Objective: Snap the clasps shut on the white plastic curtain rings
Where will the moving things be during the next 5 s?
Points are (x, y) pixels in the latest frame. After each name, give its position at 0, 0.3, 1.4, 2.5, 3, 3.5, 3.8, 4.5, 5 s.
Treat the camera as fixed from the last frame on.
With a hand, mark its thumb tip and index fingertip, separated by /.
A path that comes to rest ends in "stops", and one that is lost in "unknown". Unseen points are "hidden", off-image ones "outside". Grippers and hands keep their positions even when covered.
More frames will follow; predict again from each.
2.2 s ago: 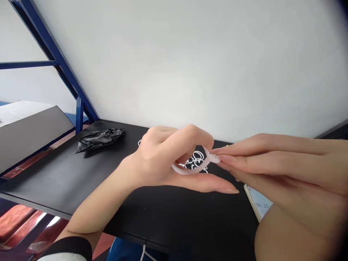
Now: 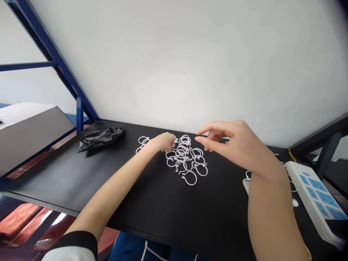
white plastic curtain ring: (173, 143) (173, 142) (191, 139) (197, 141) stops
left hand: (173, 151)/(171, 148) (169, 150)/(171, 144) (195, 145)/(193, 141) (200, 158)/(200, 137) (205, 161)/(208, 134) (203, 151)/(210, 132) (202, 151)/(207, 132) (203, 153)/(207, 133) (204, 154)/(206, 132)
right hand: (198, 139)/(198, 142) (198, 138)/(199, 140) (211, 146)/(216, 149) (216, 144)/(217, 150) (216, 144)/(219, 151) (218, 145)/(219, 152) (219, 144)/(222, 151) (217, 142)/(219, 150) (216, 141)/(219, 149)

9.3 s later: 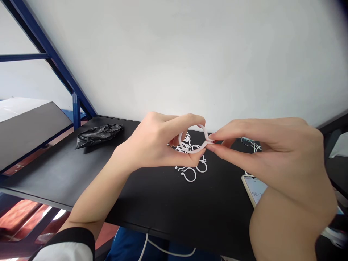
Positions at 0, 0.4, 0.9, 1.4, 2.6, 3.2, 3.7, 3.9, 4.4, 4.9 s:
white plastic curtain ring: (193, 138) (193, 138) (192, 138) (192, 139) (189, 143) (189, 145) (190, 147) (190, 148) (188, 151) (187, 151)
left hand: (197, 143)/(202, 133) (198, 143)/(202, 133) (196, 144)/(202, 134) (196, 143)/(204, 136) (197, 144)/(202, 143) (196, 145)/(200, 146) (197, 152)/(193, 150) (199, 151)/(192, 152) (195, 153)/(195, 152) (195, 151)/(195, 152)
right hand: (213, 140)/(217, 147) (213, 140)/(217, 147) (213, 139)/(217, 147) (214, 138)/(217, 148) (214, 142)/(217, 154) (214, 141)/(217, 153) (215, 141)/(217, 154) (214, 142)/(217, 154) (215, 144)/(215, 153) (215, 147)/(213, 160)

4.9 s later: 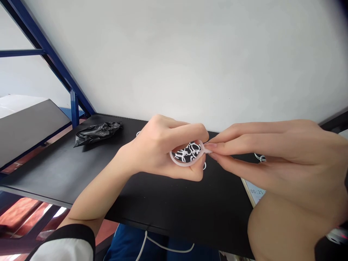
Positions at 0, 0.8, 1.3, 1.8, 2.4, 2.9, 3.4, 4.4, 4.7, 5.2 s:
white plastic curtain ring: (187, 152) (189, 149) (192, 142) (195, 145) (143, 105) (144, 137) (149, 143) (149, 143) (149, 143) hidden
white plastic curtain ring: hidden hidden hidden hidden (171, 138) (171, 138) (171, 138) (167, 143) (174, 146) (186, 152)
white plastic curtain ring: hidden hidden hidden hidden (168, 142) (168, 142) (168, 142) (168, 142) (168, 159) (160, 162)
left hand: (195, 151)/(195, 152) (196, 152)/(198, 151) (206, 151)/(210, 132) (200, 150)/(206, 141) (156, 110)/(150, 111) (149, 142)/(148, 135) (151, 143)/(150, 133) (166, 138)/(170, 138) (177, 137)/(181, 138) (189, 141)/(195, 142)
right hand: (216, 147)/(214, 161) (217, 147)/(213, 157) (219, 138)/(211, 147) (219, 140)/(218, 148) (211, 141)/(209, 144) (203, 147)/(199, 140) (205, 144)/(202, 137) (201, 146)/(197, 138) (201, 144)/(197, 138) (202, 149)/(201, 146)

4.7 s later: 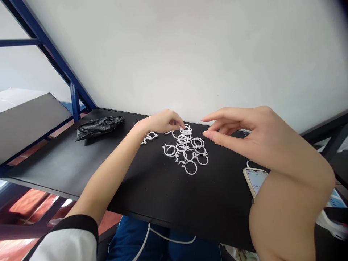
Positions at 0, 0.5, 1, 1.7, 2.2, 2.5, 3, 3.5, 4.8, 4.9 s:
white plastic curtain ring: (177, 131) (192, 136) (199, 131) (199, 134) (197, 135) (197, 135) (197, 136) (197, 136) (197, 139) (197, 139)
white plastic curtain ring: (170, 151) (162, 153) (162, 153) (162, 153) hidden hidden hidden hidden hidden hidden
left hand: (179, 129)/(184, 131) (193, 131)/(199, 133) (202, 126)/(208, 126) (232, 157)/(208, 132) (220, 143)/(209, 134) (217, 140)/(208, 134) (216, 139)/(208, 134) (214, 138)/(208, 134) (213, 140)/(210, 136) (213, 139)/(210, 136)
right hand: (206, 134)/(202, 127) (207, 140)/(205, 137) (219, 133)/(223, 141) (224, 136)/(227, 144) (229, 132)/(236, 144) (229, 131)/(239, 144) (229, 128)/(240, 145) (229, 129)/(237, 145) (225, 132)/(227, 140) (224, 132)/(225, 140)

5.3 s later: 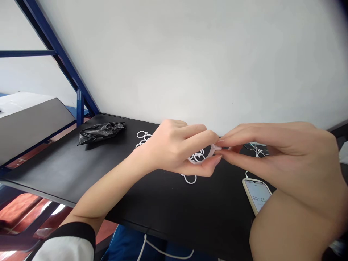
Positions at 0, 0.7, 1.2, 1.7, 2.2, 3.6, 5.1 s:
left hand: (213, 151)/(210, 148) (213, 152)/(210, 149) (226, 165)/(211, 147) (216, 151)/(204, 149) (212, 146)/(201, 151) (212, 150)/(205, 151) (211, 150)/(204, 151)

